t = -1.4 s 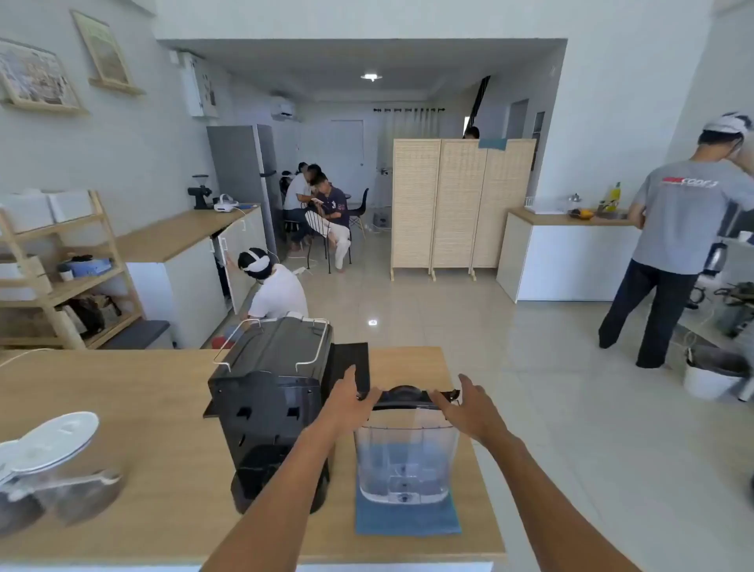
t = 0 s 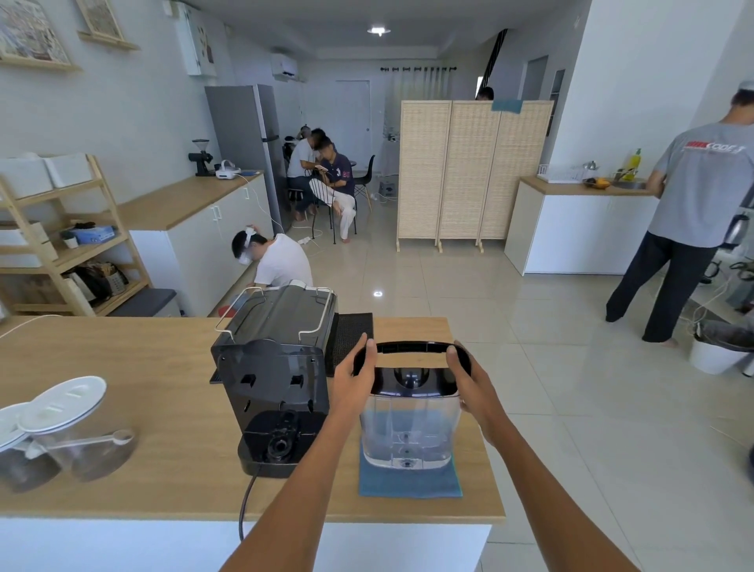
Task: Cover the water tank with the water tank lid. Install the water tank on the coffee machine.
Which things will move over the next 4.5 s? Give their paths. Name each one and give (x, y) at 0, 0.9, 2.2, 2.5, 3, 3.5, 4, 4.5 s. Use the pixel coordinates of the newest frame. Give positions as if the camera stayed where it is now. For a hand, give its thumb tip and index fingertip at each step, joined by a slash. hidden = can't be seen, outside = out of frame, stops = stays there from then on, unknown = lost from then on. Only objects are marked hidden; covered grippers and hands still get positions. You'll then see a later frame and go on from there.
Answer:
black water tank lid: (411, 370) (412, 378) (305, 358) (262, 359) (250, 359) (254, 359) stops
clear plastic water tank: (409, 427) (409, 427) (298, 420) (250, 420) (234, 414) (238, 416) stops
left hand: (377, 340)/(367, 331) (403, 390)/(374, 350) (284, 388)/(256, 336) (243, 391)/(219, 339) (231, 384)/(210, 335) (234, 385)/(214, 339) (238, 396)/(215, 343) (228, 397)/(208, 345)
right hand: (449, 346)/(448, 340) (432, 387)/(449, 351) (324, 395)/(360, 329) (278, 396)/(320, 331) (260, 390)/(300, 331) (262, 388)/(305, 335) (267, 393)/(306, 341) (267, 396)/(305, 344)

